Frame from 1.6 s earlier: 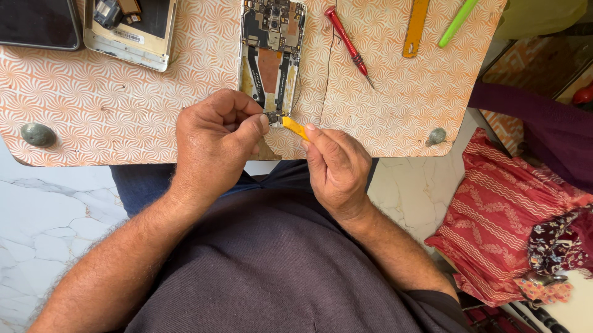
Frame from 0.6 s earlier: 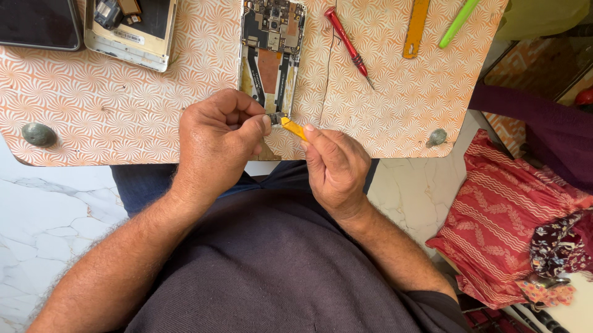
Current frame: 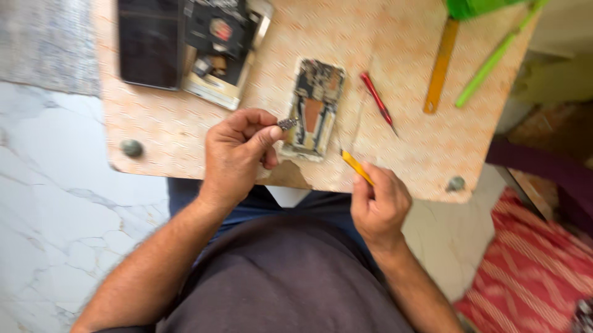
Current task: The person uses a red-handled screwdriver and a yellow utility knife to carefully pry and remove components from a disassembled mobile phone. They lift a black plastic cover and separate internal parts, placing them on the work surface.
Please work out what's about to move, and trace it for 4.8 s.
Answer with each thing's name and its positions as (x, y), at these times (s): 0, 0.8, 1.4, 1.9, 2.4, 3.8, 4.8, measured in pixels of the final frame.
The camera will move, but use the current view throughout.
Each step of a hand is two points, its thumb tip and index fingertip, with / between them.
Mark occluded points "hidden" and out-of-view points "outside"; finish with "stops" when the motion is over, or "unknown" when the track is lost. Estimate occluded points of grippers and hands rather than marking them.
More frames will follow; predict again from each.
opened phone chassis with exposed motherboard: (314, 109) (314, 109) (314, 109) (314, 109) (305, 113) (297, 134) (313, 137)
yellow utility knife: (359, 169) (420, 141) (419, 121) (414, 134) (414, 134) (404, 109) (416, 174)
small circuit board with gold strip: (287, 124) hidden hidden (184, 85) stops
left hand: (278, 128)/(276, 123) (205, 105)/(196, 84) (201, 89)/(198, 70) (279, 169)/(270, 127) (272, 166)/(255, 115) (280, 146)/(298, 139) (301, 143)/(312, 119)
right hand: (359, 173)/(367, 163) (421, 152)/(429, 139) (426, 132)/(433, 115) (330, 94)/(334, 60) (313, 76)/(322, 64) (415, 102)/(423, 85) (408, 196)/(400, 156)

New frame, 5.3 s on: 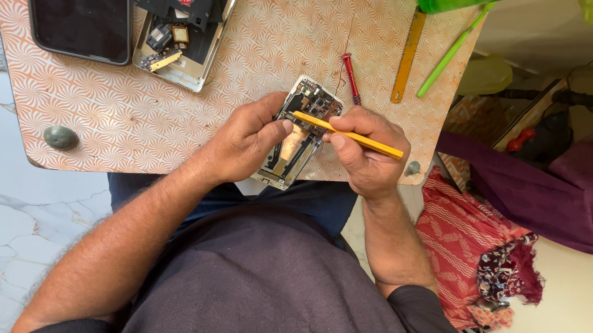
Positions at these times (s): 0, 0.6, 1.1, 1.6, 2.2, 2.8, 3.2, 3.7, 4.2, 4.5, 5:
yellow utility knife: (347, 135) (349, 137) (351, 120) (350, 118) (375, 131) (374, 138) (374, 140) (366, 160) (365, 167) (354, 205) (343, 194)
left hand: (286, 125)/(303, 107) (286, 125)/(302, 104) (288, 125)/(306, 104) (287, 127)/(305, 105) (292, 132)/(303, 119) (301, 132)/(303, 122) (301, 133)/(303, 117) (303, 133)/(305, 118) (301, 133)/(302, 121) (300, 137)/(303, 123) (297, 138)/(303, 117)
right hand: (333, 134)/(335, 121) (337, 136)/(339, 124) (349, 120)/(343, 111) (348, 116)/(342, 110) (371, 136)/(369, 125) (371, 139)/(368, 131) (372, 140)/(370, 131) (356, 164)/(359, 153) (355, 172)/(356, 161) (346, 207)/(345, 198) (330, 193)/(331, 185)

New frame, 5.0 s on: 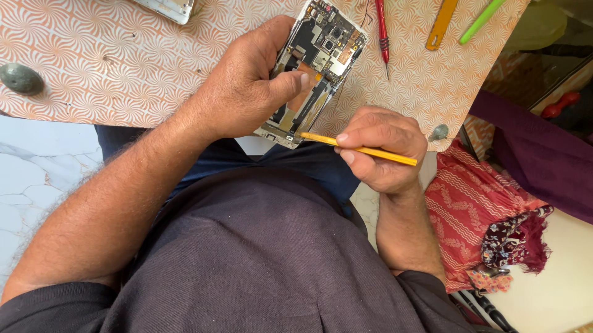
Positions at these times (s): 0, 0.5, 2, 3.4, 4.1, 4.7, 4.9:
opened phone chassis with exposed motherboard: (310, 74) (311, 64) (313, 47) (295, 40) (303, 45) (308, 55) (311, 63)
yellow utility knife: (358, 149) (392, 90) (358, 71) (417, 60) (418, 76) (438, 71) (456, 55)
left hand: (306, 77)/(314, 49) (295, 72)/(321, 32) (294, 49)/outside (271, 32)/outside (278, 39)/(310, 6) (282, 56)/(313, 29) (282, 62)/(312, 27)
right hand: (342, 147)/(344, 138) (377, 94)/(387, 77) (342, 75)/(353, 54) (415, 63)/(427, 42) (407, 71)/(419, 56) (420, 70)/(440, 54) (435, 67)/(455, 40)

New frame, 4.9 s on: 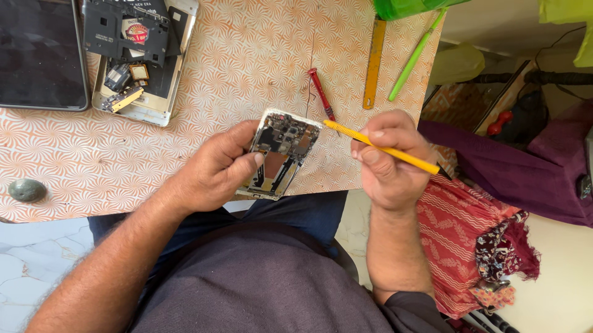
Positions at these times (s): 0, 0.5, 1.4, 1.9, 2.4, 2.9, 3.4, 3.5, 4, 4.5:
yellow utility knife: (381, 146) (370, 124) (362, 111) (360, 109) (344, 88) (334, 86) (334, 84) (333, 84) (333, 81) (345, 85)
right hand: (369, 155)/(378, 136) (358, 131)/(359, 117) (351, 117)/(352, 100) (345, 117)/(347, 102) (341, 92)/(334, 81) (334, 83)/(327, 83) (335, 80)/(326, 80) (335, 80)/(326, 80) (337, 78)/(326, 76) (348, 85)/(339, 78)

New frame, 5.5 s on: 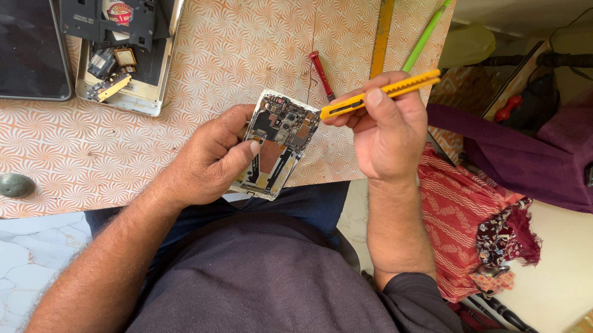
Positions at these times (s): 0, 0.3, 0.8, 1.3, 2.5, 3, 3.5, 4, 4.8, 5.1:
opened phone chassis with exposed motherboard: (275, 144) (276, 144) (274, 146) (275, 147) (292, 150) (290, 149) (299, 173) (302, 194) (298, 165) (281, 157)
yellow utility knife: (380, 94) (373, 93) (374, 98) (391, 101) (367, 164) (368, 168) (366, 204) (365, 228) (370, 177) (352, 137)
left hand: (253, 146)/(271, 114) (254, 145)/(271, 114) (254, 148)/(272, 117) (253, 150)/(273, 117) (263, 158)/(283, 132) (272, 179)/(284, 132) (283, 181)/(287, 159) (296, 203)/(291, 179) (292, 170)/(281, 156) (278, 141)/(271, 132)
right hand: (375, 95)/(371, 88) (375, 91)/(368, 86) (374, 95)/(367, 93) (395, 99)/(386, 94) (309, 157)/(324, 135) (308, 156)/(326, 138) (312, 181)/(325, 163) (312, 203)/(326, 182) (313, 174)/(330, 141) (303, 150)/(305, 130)

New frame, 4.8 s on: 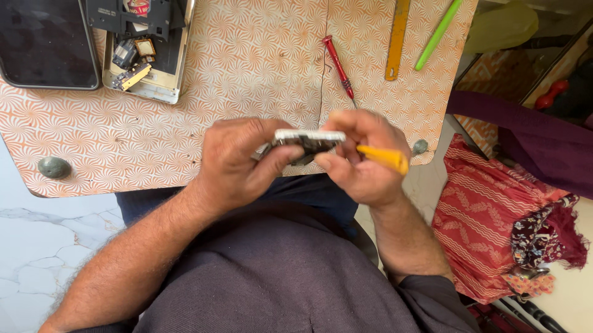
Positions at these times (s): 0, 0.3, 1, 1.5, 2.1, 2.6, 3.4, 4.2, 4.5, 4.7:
opened phone chassis with exposed motherboard: (307, 144) (291, 137) (290, 126) (289, 138) (282, 142) (284, 142) (282, 136) (287, 116) stops
yellow utility knife: (382, 156) (365, 117) (363, 86) (375, 97) (365, 108) (364, 109) (360, 96) (365, 84) stops
left hand: (300, 149)/(289, 134) (287, 120)/(281, 111) (282, 98)/(278, 93) (282, 103)/(279, 97) (274, 108)/(274, 101) (275, 111)/(273, 103) (260, 102)/(274, 102) (261, 86)/(283, 81) stops
right hand: (322, 153)/(339, 119) (313, 130)/(316, 110) (318, 103)/(318, 96) (328, 120)/(322, 108) (319, 131)/(316, 115) (316, 133)/(316, 114) (313, 123)/(314, 91) (323, 113)/(321, 88) stops

